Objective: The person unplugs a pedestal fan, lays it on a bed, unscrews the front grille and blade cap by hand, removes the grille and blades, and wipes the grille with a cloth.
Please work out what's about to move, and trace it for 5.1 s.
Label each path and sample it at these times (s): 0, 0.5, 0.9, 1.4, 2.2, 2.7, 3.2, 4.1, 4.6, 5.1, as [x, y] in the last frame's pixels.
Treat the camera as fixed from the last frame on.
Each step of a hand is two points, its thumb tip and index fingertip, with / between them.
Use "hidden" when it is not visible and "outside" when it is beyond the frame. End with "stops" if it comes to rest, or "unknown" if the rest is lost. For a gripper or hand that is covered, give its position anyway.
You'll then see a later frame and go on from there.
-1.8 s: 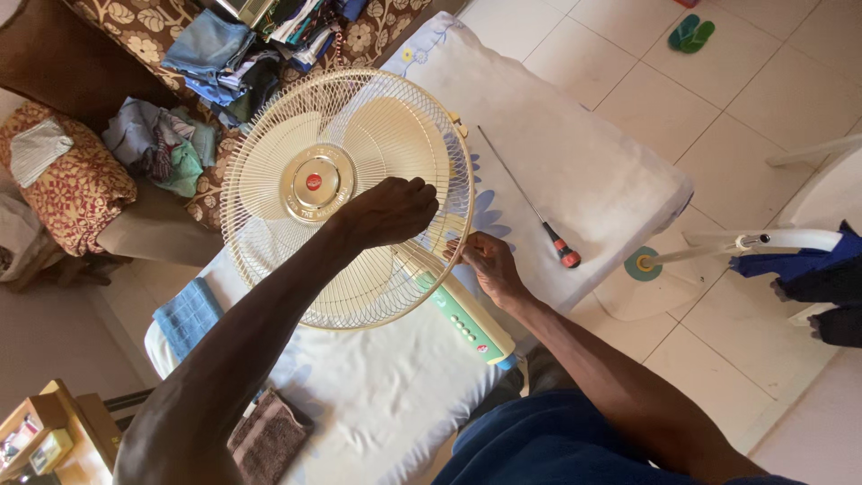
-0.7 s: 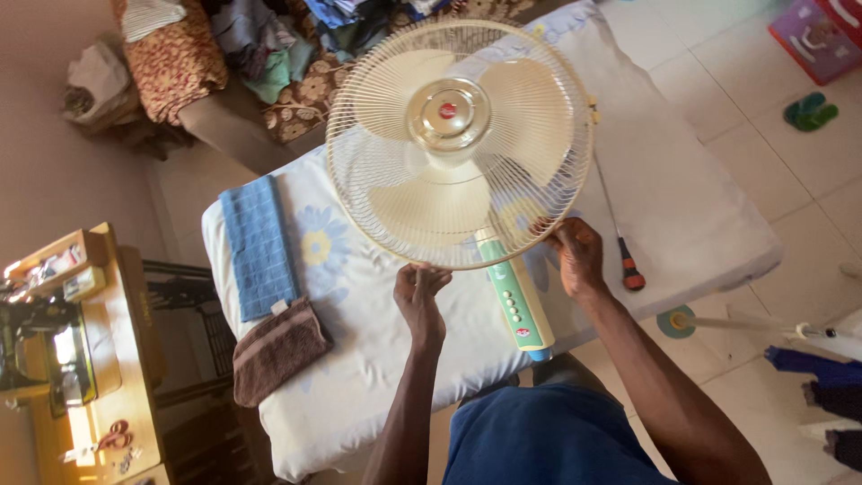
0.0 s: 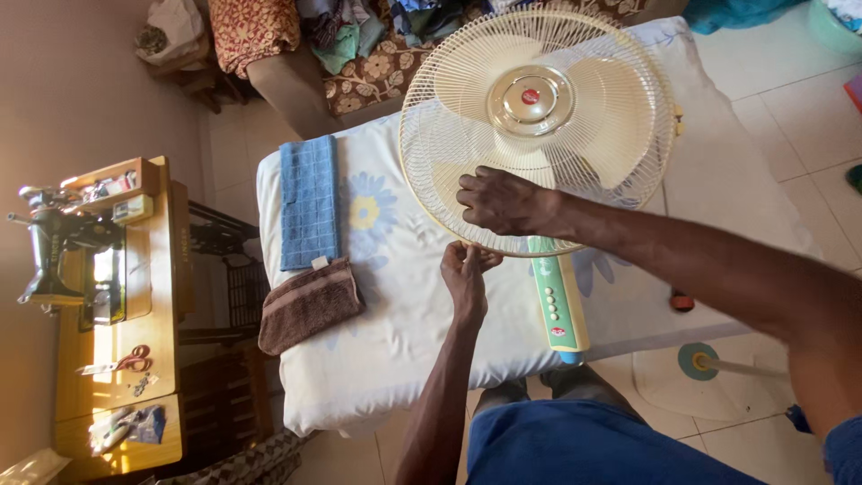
round white wire front grille: [531, 105] [534, 103] [537, 102] [532, 111] [527, 107] [484, 81] [302, 215] [355, 238] stops
long screwdriver with red and black handle: [676, 256] [676, 256] [676, 256] [676, 256] [676, 256] [676, 256] [676, 256] [676, 256] [676, 256] [673, 235]
left hand: [473, 240]/[475, 245] [470, 243]/[474, 247] [473, 241]/[477, 242] [438, 249]/[458, 242] [483, 244]/[473, 223] [472, 261]/[457, 244] [347, 304]/[339, 276] [362, 329]/[370, 328] [484, 343]/[481, 334] [562, 232]/[529, 212]
right hand: [479, 223]/[488, 216] [476, 221]/[483, 211] [477, 225]/[486, 211] [472, 224]/[480, 215] [645, 216]/[628, 205] [619, 193]/[620, 162] [413, 315]/[398, 294] [417, 317]/[401, 306] [552, 309]/[551, 310] [665, 215]/[666, 214]

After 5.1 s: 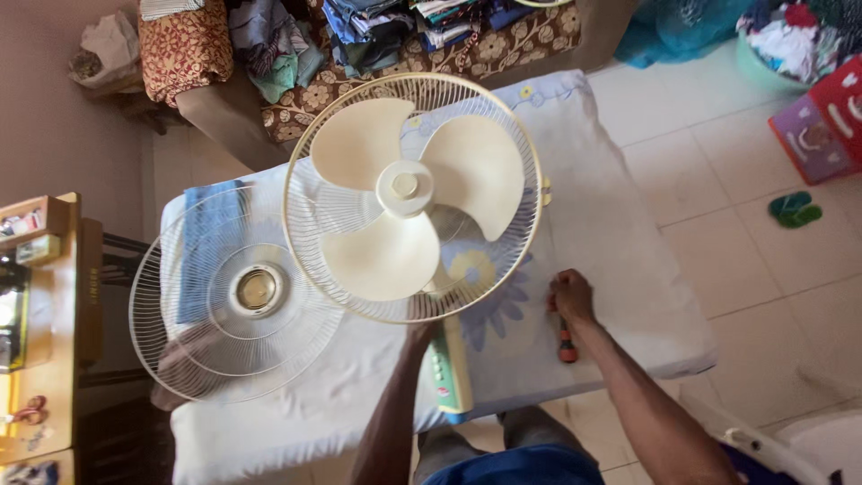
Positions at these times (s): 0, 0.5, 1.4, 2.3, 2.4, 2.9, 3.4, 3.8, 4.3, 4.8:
cream and green fan body with blades: [405, 190] [407, 187] [481, 182] [490, 185] stops
long screwdriver with red and black handle: [558, 294] [543, 240] [637, 250] [402, 318] [400, 303] [379, 272] stops
left hand: [452, 289]/[423, 268] [449, 261]/[424, 245] [523, 257]/[508, 240] [398, 372]/[402, 369] [378, 374]/[382, 372] [368, 378]/[374, 374] [402, 339]/[412, 321] [425, 292]/[418, 267] [450, 303]/[440, 282] [422, 293]/[420, 297]
right hand: [548, 275]/[551, 273] [539, 229]/[519, 232] [635, 241]/[607, 237] [386, 305]/[387, 321] [379, 296]/[385, 302] [374, 305]/[384, 272] [506, 354]/[524, 334] [499, 342]/[535, 301] [529, 335]/[553, 289] [529, 336]/[558, 291]

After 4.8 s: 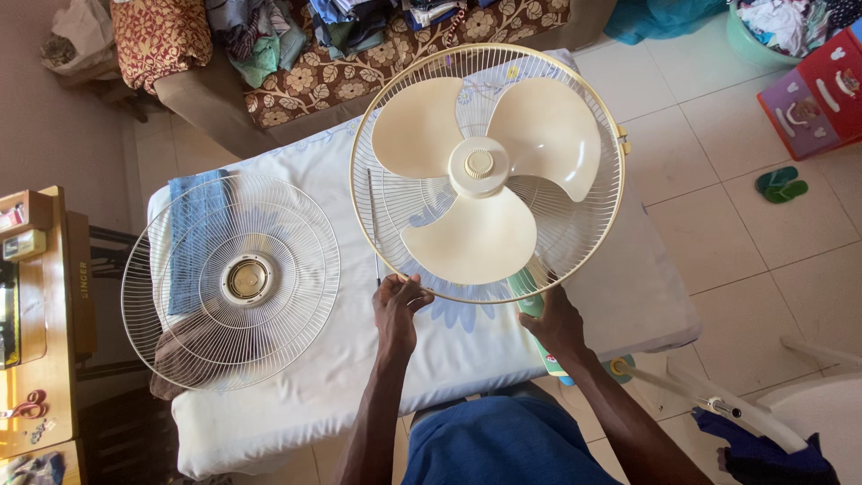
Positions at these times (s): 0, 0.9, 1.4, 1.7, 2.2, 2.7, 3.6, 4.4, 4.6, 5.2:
left hand: [413, 278]/[411, 282] [454, 258]/[442, 242] [489, 184]/[444, 150] [490, 187]/[445, 152] stops
right hand: [520, 317]/[548, 271] [519, 226]/[528, 226] [475, 174]/[486, 145] [475, 179]/[485, 150] [482, 177]/[487, 150] [482, 177]/[495, 153] [471, 169]/[488, 151] [481, 169]/[485, 148] [493, 176]/[484, 152] [491, 178]/[473, 156]

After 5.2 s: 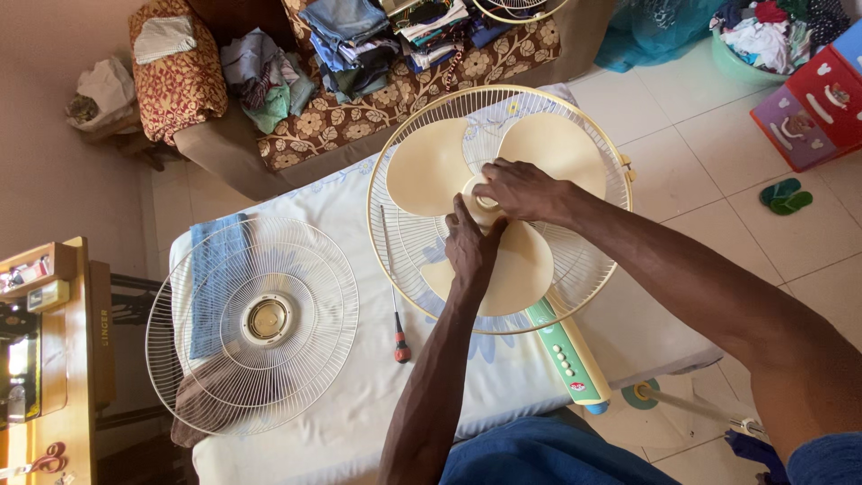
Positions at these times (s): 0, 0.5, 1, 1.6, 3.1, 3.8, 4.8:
round white wire front grille: [267, 319] [267, 319] [267, 319] [267, 319] [267, 319] [267, 319] [298, 314]
small round cream blade cap: [488, 198] [487, 200] [485, 199] [498, 173] [392, 373] [393, 369] [395, 363]
left hand: [508, 220]/[457, 194] [507, 220]/[457, 193] [506, 219]/[455, 193] [508, 218]/[454, 194] [383, 380]/[388, 379] [364, 412]/[365, 404] [179, 354]/[174, 352]
right hand: [503, 212]/[485, 192] [493, 209]/[485, 192] [490, 211]/[478, 186] [496, 171]/[489, 169] [392, 403]/[388, 383] [371, 382]/[372, 369] [353, 384]/[351, 374]

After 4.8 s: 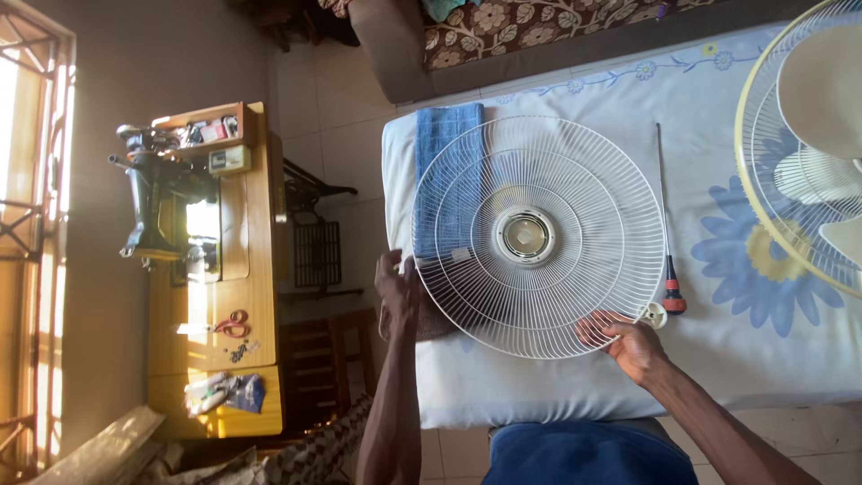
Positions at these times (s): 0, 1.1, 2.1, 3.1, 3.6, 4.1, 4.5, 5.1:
blue checked cloth: [448, 181] [562, 243] [659, 277] [726, 333] [721, 314] [711, 280] [708, 315] [706, 301]
left hand: [409, 254]/[400, 251] [586, 247]/[570, 206] [706, 324]/[690, 301] [795, 306]/[779, 313] [798, 302]/[783, 307] [715, 266]/[718, 277] [745, 272]/[747, 272] [742, 309]/[718, 293]
right hand: [603, 327]/[588, 314] [610, 273]/[587, 240] [807, 247]/[742, 215] [861, 288]/[822, 280] [812, 310]/[801, 295] [843, 291]/[850, 273] outside/[851, 263] [818, 273]/[761, 276]

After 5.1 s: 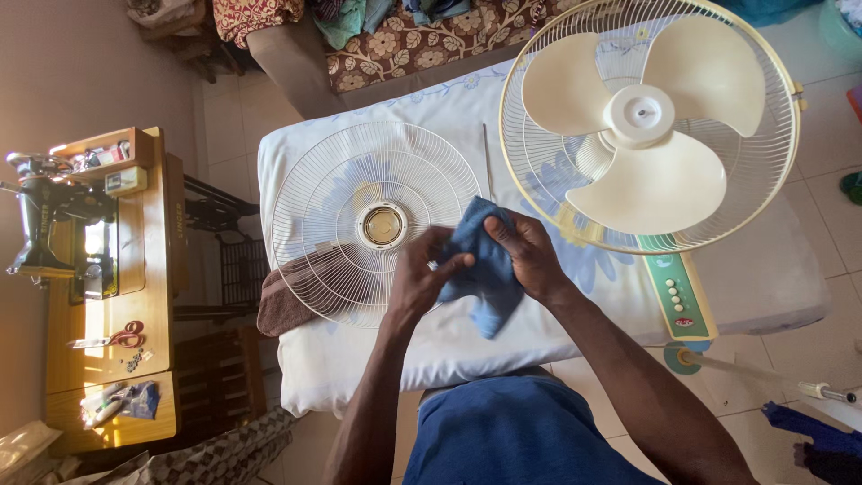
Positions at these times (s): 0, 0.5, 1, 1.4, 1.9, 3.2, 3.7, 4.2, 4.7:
round white wire front grille: [382, 225] [382, 225] [391, 227] [397, 239] [410, 216] [377, 191] [382, 182] [366, 194] [356, 217]
blue checked cloth: [483, 263] [463, 283] [448, 244] [405, 255] [367, 182] [398, 260] [410, 228] [418, 256] [405, 266]
left hand: [469, 258]/[457, 248] [400, 261]/[399, 255] [359, 320]/[361, 296] [351, 332]/[354, 304] [341, 322]/[350, 286] [333, 309]/[334, 272] [327, 305]/[331, 265] [302, 290]/[309, 262] [358, 291]/[356, 275]
right hand: [492, 220]/[477, 231] [441, 248]/[437, 237] [386, 259]/[386, 246] [377, 234]/[368, 220] [356, 185]/[356, 180] [392, 254]/[391, 248] [392, 236]/[393, 234] [413, 303]/[392, 279] [388, 309]/[371, 298]

